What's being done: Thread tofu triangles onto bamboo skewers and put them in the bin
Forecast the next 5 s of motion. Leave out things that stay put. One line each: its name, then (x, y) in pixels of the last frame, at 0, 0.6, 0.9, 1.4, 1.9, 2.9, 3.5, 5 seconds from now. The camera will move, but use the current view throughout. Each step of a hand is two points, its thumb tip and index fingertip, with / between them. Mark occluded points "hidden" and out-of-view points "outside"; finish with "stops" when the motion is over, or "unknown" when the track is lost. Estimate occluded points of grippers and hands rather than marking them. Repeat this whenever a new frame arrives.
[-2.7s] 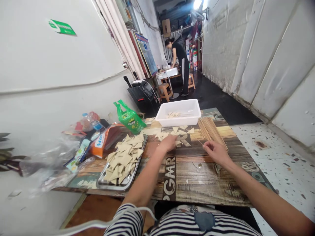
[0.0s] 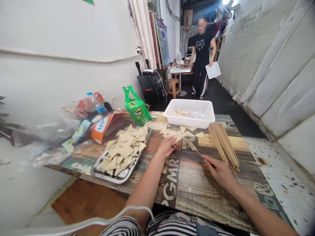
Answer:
bamboo skewer: (198, 153) (192, 154) (192, 155) (191, 154) (191, 155) (193, 153) (188, 151) (192, 147)
tofu triangle: (178, 138) (176, 139) (176, 139) (176, 139) (176, 140) (180, 138) (177, 137) (185, 139)
right hand: (206, 162)/(201, 157) (202, 166)/(196, 161) (202, 166)/(196, 161) (201, 165)/(194, 161) (201, 166)/(195, 161) (200, 165)/(195, 161) (193, 158)/(190, 155) (195, 153)/(192, 151)

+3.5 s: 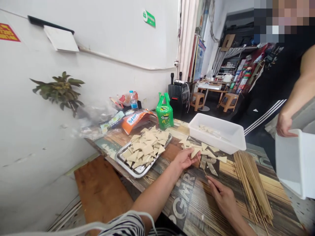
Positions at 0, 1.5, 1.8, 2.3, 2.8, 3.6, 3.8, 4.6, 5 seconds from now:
bamboo skewer: (204, 172) (209, 169) (212, 169) (210, 171) (209, 170) (210, 167) (212, 167) (205, 173) (205, 172)
tofu triangle: (195, 152) (204, 157) (208, 158) (206, 160) (206, 158) (208, 158) (210, 158) (200, 162) (200, 162)
left hand: (193, 148)/(194, 148) (197, 150)/(200, 150) (186, 149)/(184, 145) (191, 148)/(194, 144) (191, 151)/(194, 150) (197, 149)/(199, 152) (197, 145)/(196, 148) (191, 145)/(191, 145) (192, 146)/(192, 146)
right hand: (209, 182)/(205, 177) (213, 177)/(208, 173) (214, 176)/(210, 174) (213, 176)/(208, 174) (212, 175)/(208, 173) (215, 175)/(209, 173) (216, 176)/(209, 172) (209, 182)/(204, 179) (209, 181)/(204, 178)

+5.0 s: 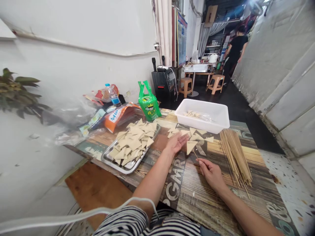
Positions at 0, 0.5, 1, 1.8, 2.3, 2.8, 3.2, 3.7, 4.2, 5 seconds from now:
bamboo skewer: (195, 155) (195, 154) (195, 154) (195, 154) (195, 153) (198, 153) (202, 152) (196, 156) (201, 152) (202, 151)
tofu triangle: (190, 146) (190, 146) (190, 146) (190, 146) (191, 145) (194, 145) (199, 149) (195, 152) (199, 149) (202, 148)
tofu triangle: (185, 133) (185, 133) (184, 134) (186, 135) (187, 136) (191, 140) (194, 142) (189, 136) (195, 140) (198, 139)
left hand: (182, 133)/(182, 133) (182, 132)/(182, 133) (182, 132)/(182, 133) (183, 133)/(184, 133) (185, 135)/(186, 134) (193, 138)/(195, 139) (195, 138)/(198, 139) (187, 134)/(188, 134) (191, 135)/(195, 135) (180, 140)/(172, 136)
right hand: (199, 161)/(196, 160) (199, 161)/(196, 160) (199, 162)/(195, 160) (199, 162)/(196, 159) (199, 160)/(196, 158) (200, 159)/(196, 157) (203, 158)/(199, 156) (200, 161)/(196, 160) (203, 157)/(199, 156) (205, 155)/(201, 154)

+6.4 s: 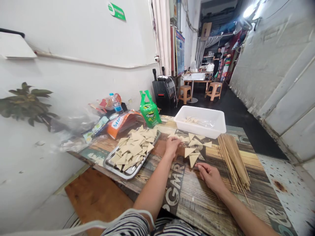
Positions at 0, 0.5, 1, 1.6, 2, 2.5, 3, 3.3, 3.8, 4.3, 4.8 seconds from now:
tofu triangle: (193, 158) (193, 159) (193, 158) (194, 158) (193, 157) (193, 158) (194, 157) (191, 155) (193, 153) (195, 151) (195, 151)
tofu triangle: (188, 151) (188, 152) (188, 152) (189, 151) (189, 151) (189, 151) (189, 151) (187, 148) (188, 147) (192, 144) (191, 144)
tofu triangle: (177, 138) (180, 139) (181, 138) (184, 140) (184, 141) (185, 142) (186, 143) (184, 141) (185, 140) (188, 139) hidden
left hand: (182, 138)/(179, 138) (179, 138)/(179, 138) (180, 139)/(179, 139) (183, 140)/(181, 140) (182, 137)/(182, 138) (184, 140)/(185, 140) (185, 141)/(186, 141) (181, 138)/(182, 139) (184, 139)/(184, 138) (190, 143)/(192, 145) (195, 147)/(196, 148)
right hand: (198, 166)/(195, 166) (198, 166)/(194, 167) (198, 166)/(195, 166) (198, 165)/(195, 165) (198, 165)/(195, 165) (198, 165)/(195, 165) (198, 164)/(195, 165) (196, 167)/(195, 164) (199, 164)/(197, 164) stops

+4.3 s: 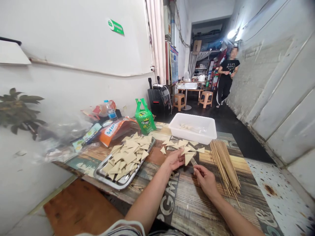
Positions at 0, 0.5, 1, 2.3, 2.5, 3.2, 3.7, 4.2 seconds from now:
left hand: (184, 150)/(186, 151) (188, 153)/(190, 154) (190, 155)/(192, 156) (178, 144)/(180, 145) (178, 145)/(179, 145) (180, 147)/(181, 146) (182, 149)/(182, 147) (180, 149)/(179, 148)
right hand: (194, 169)/(193, 167) (194, 168)/(192, 169) (195, 168)/(192, 170) (193, 170)/(191, 170) (193, 171)/(190, 171) (193, 170)/(189, 171) stops

